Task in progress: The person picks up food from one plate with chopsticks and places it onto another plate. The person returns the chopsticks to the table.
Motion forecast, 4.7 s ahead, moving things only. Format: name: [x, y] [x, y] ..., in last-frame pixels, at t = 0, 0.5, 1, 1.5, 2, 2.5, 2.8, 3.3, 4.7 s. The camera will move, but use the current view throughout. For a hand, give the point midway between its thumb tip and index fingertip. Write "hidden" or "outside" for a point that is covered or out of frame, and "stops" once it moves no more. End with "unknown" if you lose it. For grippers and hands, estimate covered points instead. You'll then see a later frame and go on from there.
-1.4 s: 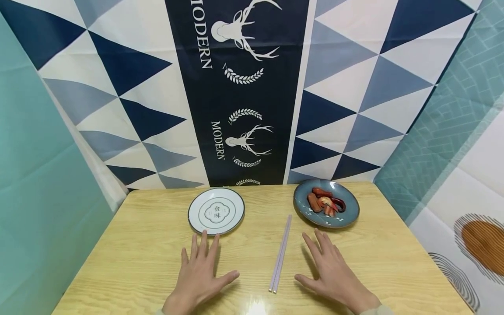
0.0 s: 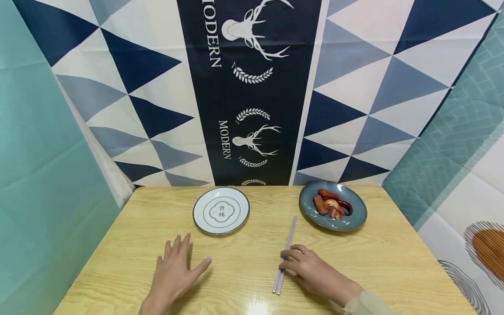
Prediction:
pair of lavender chopsticks: [286, 255] [287, 261] [291, 262] [286, 261] [284, 248] [290, 241] [301, 247] [306, 251] [309, 253]
left hand: [206, 245] [200, 247] [199, 247] [200, 246] [202, 245] [204, 245] [205, 244] [205, 241] [212, 231]
right hand: [293, 271] [288, 278] [290, 279] [290, 276] [290, 252] [300, 240] [308, 238] [307, 238] [310, 256]

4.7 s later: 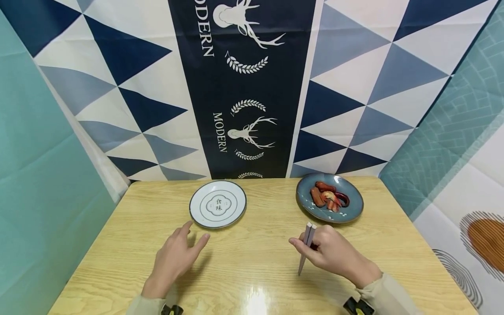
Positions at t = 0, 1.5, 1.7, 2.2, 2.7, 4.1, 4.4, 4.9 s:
pair of lavender chopsticks: [306, 248] [308, 246] [308, 246] [309, 246] [312, 248] [356, 211] [366, 205] [374, 201]
right hand: [306, 250] [308, 246] [309, 246] [309, 246] [311, 251] [353, 207] [366, 199] [375, 193]

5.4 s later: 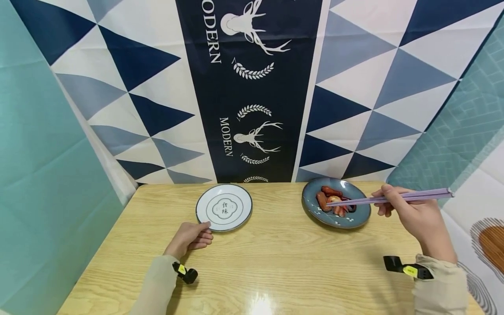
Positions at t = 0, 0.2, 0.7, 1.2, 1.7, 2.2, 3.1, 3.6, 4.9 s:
pair of lavender chopsticks: [387, 199] [393, 199] [395, 201] [392, 202] [388, 202] [383, 202] [375, 205] [370, 207] [375, 204]
right hand: [386, 193] [393, 194] [394, 196] [390, 197] [386, 198] [381, 198] [373, 202] [369, 206] [376, 198]

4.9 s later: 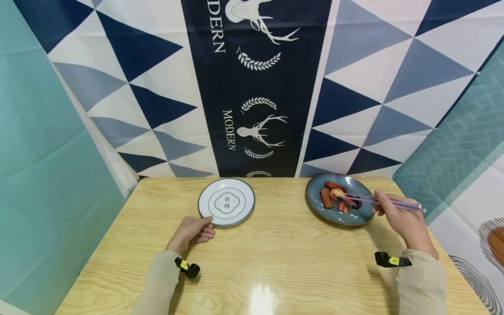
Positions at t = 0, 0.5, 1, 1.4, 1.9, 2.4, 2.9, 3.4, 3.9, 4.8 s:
pair of lavender chopsticks: [382, 202] [381, 202] [380, 203] [377, 204] [375, 203] [368, 203] [362, 203] [362, 203] [361, 202] [341, 199]
orange shrimp: [338, 194] [332, 200] [328, 205] [323, 208] [320, 208] [314, 209] [309, 211] [308, 211] [307, 209] [291, 208]
right hand: [383, 196] [381, 196] [378, 197] [376, 197] [374, 197] [367, 199] [361, 199] [360, 198] [357, 197] [339, 195]

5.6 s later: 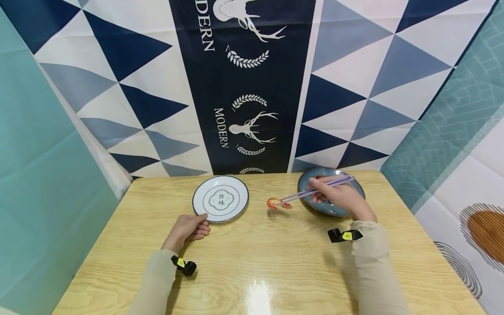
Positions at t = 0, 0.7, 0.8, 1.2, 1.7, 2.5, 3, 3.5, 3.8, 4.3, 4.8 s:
pair of lavender chopsticks: [317, 190] [303, 190] [301, 190] [293, 190] [289, 191] [279, 193] [272, 191] [266, 190] [264, 190] [261, 192] [257, 192]
orange shrimp: [275, 203] [262, 205] [261, 205] [256, 205] [252, 207] [244, 210] [239, 203] [235, 198] [232, 196] [230, 198] [228, 198]
right hand: [317, 186] [305, 188] [302, 188] [295, 187] [290, 189] [279, 190] [274, 188] [269, 186] [266, 186] [262, 188] [258, 190]

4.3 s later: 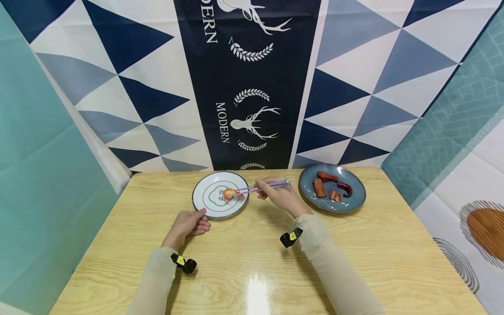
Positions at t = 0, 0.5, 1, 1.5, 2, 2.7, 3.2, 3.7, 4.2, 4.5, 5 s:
pair of lavender chopsticks: [262, 188] [259, 189] [257, 188] [257, 188] [257, 187] [268, 186] [277, 190] [281, 196] [293, 195] [304, 193] [320, 193]
right hand: [263, 184] [260, 187] [257, 188] [257, 187] [259, 185] [272, 180] [279, 184] [284, 191] [296, 191] [309, 189] [324, 189]

